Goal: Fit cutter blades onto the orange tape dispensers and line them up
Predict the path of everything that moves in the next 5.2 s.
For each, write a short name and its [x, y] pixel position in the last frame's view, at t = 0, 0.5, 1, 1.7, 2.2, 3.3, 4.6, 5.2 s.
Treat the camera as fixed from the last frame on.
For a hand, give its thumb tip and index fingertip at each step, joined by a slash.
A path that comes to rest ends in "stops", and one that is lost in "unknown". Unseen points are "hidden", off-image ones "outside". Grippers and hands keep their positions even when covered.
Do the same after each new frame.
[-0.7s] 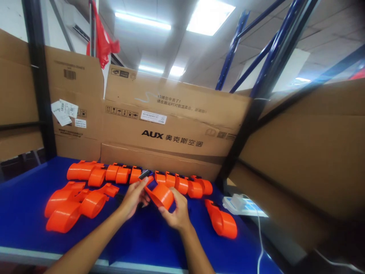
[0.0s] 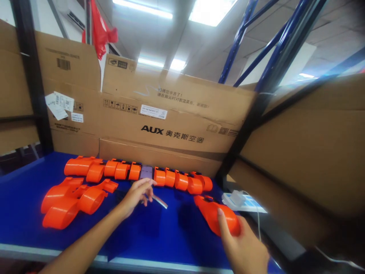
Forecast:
orange tape dispenser: [221, 218] [206, 216] [203, 214] [203, 214] [192, 203] [205, 215] stops
orange tape dispenser: [94, 198] [94, 198] [94, 198] [94, 198] [98, 192] [148, 191] [131, 190] [135, 193]
metal cutter blade: [144, 200] [144, 200] [144, 200] [144, 200] [144, 200] [144, 200] [144, 200] [157, 184]
left hand: [152, 180]/[156, 184] [154, 183]/[159, 187] [156, 184]/[160, 190] [156, 191]/[158, 192] [117, 195]/[113, 190] [151, 174]/[153, 168] [136, 169]/[136, 175] [138, 171]/[139, 172]
right hand: [219, 209]/[224, 219] [203, 209]/[214, 210] [203, 206]/[206, 206] [211, 205]/[216, 204] [184, 197]/[184, 194] [163, 171]/[159, 170] [155, 200]/[152, 199] [160, 177]/[160, 175]

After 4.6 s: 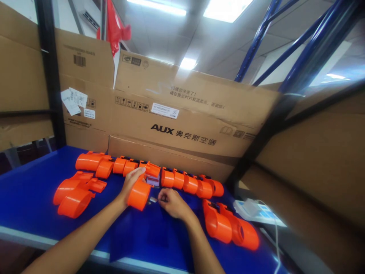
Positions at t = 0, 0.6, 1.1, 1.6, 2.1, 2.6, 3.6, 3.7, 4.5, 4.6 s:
orange tape dispenser: [140, 190] [145, 194] [148, 201] [147, 208] [151, 206] [152, 198] [150, 202] [150, 202] [156, 206] [155, 206]
metal cutter blade: [153, 200] [167, 186] [168, 181] [172, 184] [169, 183] [168, 176] [170, 177] [170, 176] stops
left hand: [145, 168]/[145, 175] [148, 171]/[148, 172] [150, 174]/[153, 181] [152, 177]/[159, 175] [155, 177]/[158, 173] [152, 172]/[151, 172] [153, 172]/[157, 176] [153, 172]/[155, 177] [155, 177]/[157, 172] [155, 177]/[157, 173]
right hand: [162, 202]/[159, 200] [169, 179]/[169, 177] [167, 181]/[169, 180] [166, 181]/[169, 172] [164, 183]/[166, 182] [173, 176]/[172, 175] [176, 176]/[174, 176] [175, 176]/[174, 177] [171, 177]/[170, 177] [171, 177]/[170, 177]

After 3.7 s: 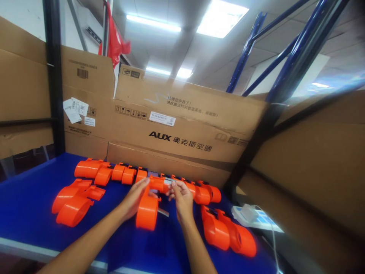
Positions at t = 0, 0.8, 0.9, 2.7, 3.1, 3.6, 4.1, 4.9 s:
orange tape dispenser: [148, 209] [154, 213] [154, 213] [137, 203] [153, 209] [152, 218] [144, 215] [142, 214]
black plastic guard plate: hidden hidden hidden hidden [170, 179] [158, 185] [153, 182] [151, 182]
left hand: [151, 178]/[154, 183] [153, 184]/[155, 179] [153, 184]/[155, 179] [141, 174]/[142, 183] [151, 180]/[149, 175] [155, 187]/[156, 182] [155, 189]/[153, 181] [153, 187]/[152, 181]
right hand: [173, 182]/[172, 183] [169, 183]/[168, 183] [169, 183]/[168, 183] [148, 206]/[145, 200] [172, 184]/[174, 178] [164, 190]/[162, 181] [174, 186]/[169, 182] [180, 199]/[180, 200]

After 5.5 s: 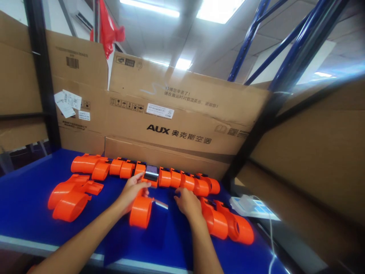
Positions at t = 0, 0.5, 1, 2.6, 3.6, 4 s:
orange tape dispenser: [141, 208] [143, 207] [144, 207] [144, 213] [145, 217] [139, 199]
blue plastic side cover: hidden [170, 195] [166, 181] [167, 185] [153, 183] [135, 170]
left hand: [152, 181]/[151, 175] [152, 180]/[149, 172] [153, 180]/[149, 172] [156, 184]/[154, 173] [152, 182]/[158, 175] [136, 168]/[149, 169]
right hand: [176, 196]/[176, 191] [171, 196]/[170, 191] [165, 183]/[163, 181] [169, 182]/[167, 177] [167, 179]/[163, 182] [156, 200]/[156, 195]

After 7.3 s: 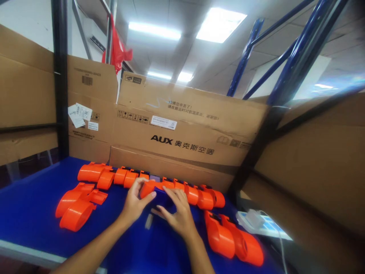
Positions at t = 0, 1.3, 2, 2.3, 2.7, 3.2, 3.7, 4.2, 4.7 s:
orange tape dispenser: [154, 192] [157, 193] [121, 181] [110, 194] [116, 196] [118, 199] [114, 205] stops
orange tape dispenser: [77, 215] [77, 215] [77, 215] [77, 215] [77, 215] [77, 215] [86, 203] [102, 188] [166, 197]
black plastic guard plate: hidden [166, 172] [140, 164] [123, 187] [125, 189] stops
blue plastic side cover: [163, 197] [169, 184] [137, 172] hidden hidden hidden hidden hidden hidden
left hand: [154, 192]/[148, 180] [158, 198]/[154, 176] [124, 182]/[125, 166] [109, 198]/[113, 188] [120, 198]/[116, 195] [123, 202]/[120, 192] [98, 211]/[107, 194] [107, 198]/[112, 176] [169, 221]/[176, 206]
right hand: [161, 205]/[163, 186] [170, 192]/[163, 185] [177, 189]/[166, 185] [171, 190]/[160, 192] [171, 191]/[163, 192] [170, 192]/[163, 193] [169, 192]/[162, 193] [167, 193]/[161, 194] [171, 190]/[167, 185]

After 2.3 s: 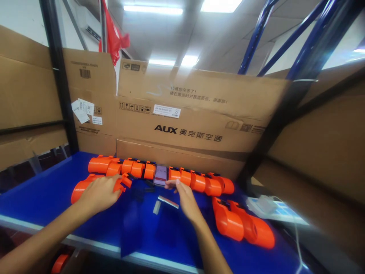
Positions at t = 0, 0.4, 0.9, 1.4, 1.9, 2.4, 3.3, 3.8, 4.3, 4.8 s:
orange tape dispenser: [119, 184] [125, 186] [126, 188] [123, 194] stops
orange tape dispenser: [87, 202] [87, 202] [87, 202] [95, 192] [105, 177] [170, 185] [152, 193] [149, 193] [150, 195] [158, 207]
metal cutter blade: [157, 207] [157, 207] [157, 207] [157, 207] [157, 207] hidden hidden hidden hidden [179, 175]
left hand: [118, 187]/[121, 179] [128, 188]/[124, 185] [132, 191]/[128, 182] [109, 200]/[116, 185] [115, 187]/[119, 167] [176, 208]/[182, 194] [155, 170]/[154, 173] [153, 169]/[153, 171] [154, 171]/[154, 174] [163, 179]/[165, 177]
right hand: [178, 179]/[167, 181] [177, 180]/[169, 181] [176, 181]/[169, 182] [175, 180]/[169, 181] [173, 182]/[168, 182] [178, 178]/[173, 174] [165, 206]/[159, 202] [158, 206]/[155, 200] [161, 196]/[159, 196] [183, 177]/[183, 174]

